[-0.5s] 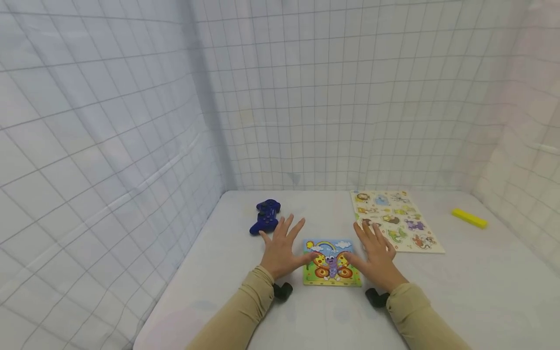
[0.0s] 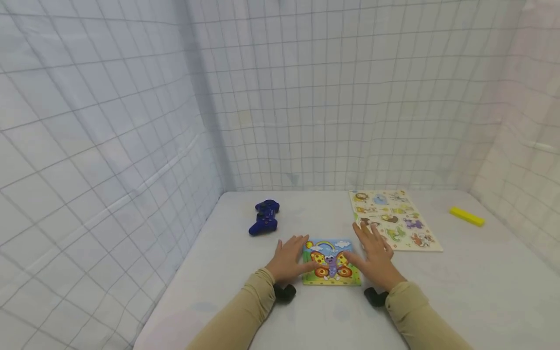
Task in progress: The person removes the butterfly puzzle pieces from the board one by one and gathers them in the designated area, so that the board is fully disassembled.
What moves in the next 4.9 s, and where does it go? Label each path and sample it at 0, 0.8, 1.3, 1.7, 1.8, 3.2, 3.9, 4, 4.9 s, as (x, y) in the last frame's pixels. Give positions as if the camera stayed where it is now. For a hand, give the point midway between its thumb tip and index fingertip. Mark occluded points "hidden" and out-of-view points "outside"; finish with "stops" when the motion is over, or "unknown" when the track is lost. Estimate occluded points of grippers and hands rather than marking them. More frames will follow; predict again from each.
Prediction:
sun corner puzzle piece: (313, 247) (313, 247) (313, 247) (313, 247) (313, 247) (312, 248) (310, 250) (310, 249) (305, 239)
left hand: (305, 248) (306, 255) (304, 254) (304, 252) (303, 251) (302, 245) (306, 248) (306, 248) (292, 233)

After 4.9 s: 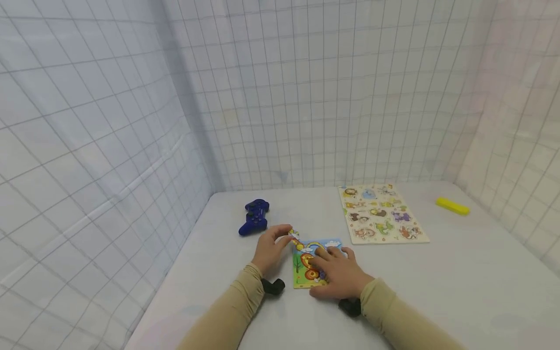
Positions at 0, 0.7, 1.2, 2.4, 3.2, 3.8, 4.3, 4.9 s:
sun corner puzzle piece: (295, 238) (251, 252) hidden (250, 252) stops
rainbow puzzle piece: (317, 245) (317, 245) (317, 245) (318, 248) (297, 244) (269, 249) stops
butterfly puzzle board: (320, 263) (320, 263) (320, 263) (320, 263) (320, 263) (324, 264) (331, 266) (332, 266)
left hand: (282, 232) (240, 250) (250, 244) (303, 245) (281, 238) (254, 246) (254, 245) (324, 249)
right hand: (300, 274) (301, 274) (302, 274) (310, 272) (311, 272) (316, 273) (323, 275) (324, 273)

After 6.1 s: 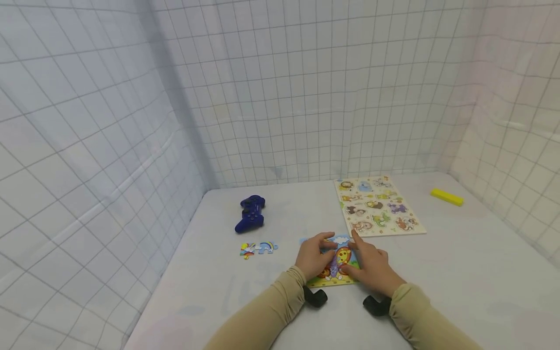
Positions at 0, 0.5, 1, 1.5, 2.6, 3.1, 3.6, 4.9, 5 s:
cloud corner puzzle piece: (342, 242) (342, 242) (342, 242) (342, 242) (343, 244) (288, 239) (286, 247) stops
left hand: (326, 242) (326, 242) (324, 240) (325, 240) (325, 241) (276, 237) (273, 242) (305, 271) (305, 270)
right hand: (338, 248) (338, 248) (338, 247) (337, 248) (338, 248) (338, 248) (338, 249) (322, 273) (322, 272)

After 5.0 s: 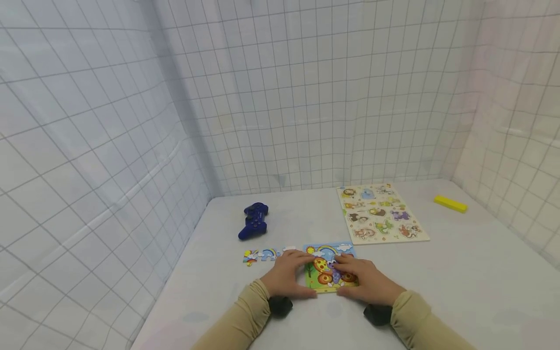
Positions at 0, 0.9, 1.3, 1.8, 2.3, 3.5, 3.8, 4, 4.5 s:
left hand: (307, 275) (307, 270) (308, 269) (307, 264) stops

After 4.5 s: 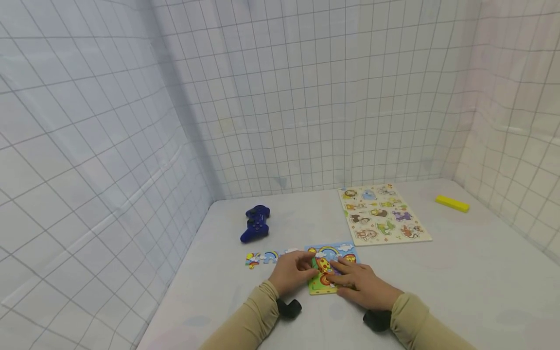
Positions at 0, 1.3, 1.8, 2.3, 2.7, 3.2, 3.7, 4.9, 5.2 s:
green and yellow wing puzzle piece: (319, 264) (252, 273) stops
left hand: (308, 263) (239, 273) (240, 277) (238, 273) (285, 259) (313, 263) (315, 266) (321, 262) (321, 261)
right hand: (321, 283) (322, 283) (323, 284) (322, 284) (321, 283) (323, 282) (337, 263) unknown

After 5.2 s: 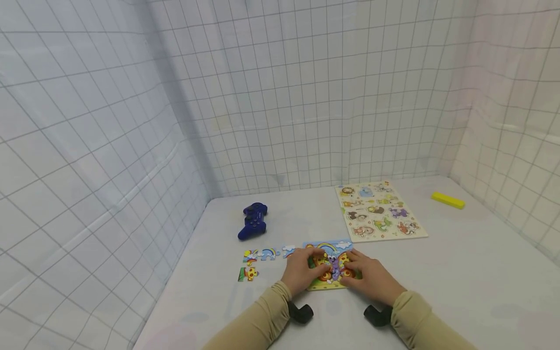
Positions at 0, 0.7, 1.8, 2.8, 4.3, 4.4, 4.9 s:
purple butterfly body puzzle piece: (333, 264) (332, 264) (276, 265) (268, 273) stops
left hand: (319, 258) (319, 259) (264, 261) (255, 273) (332, 261) (331, 260) (331, 256)
right hand: (332, 271) (332, 271) (332, 271) (333, 271) (342, 262) stops

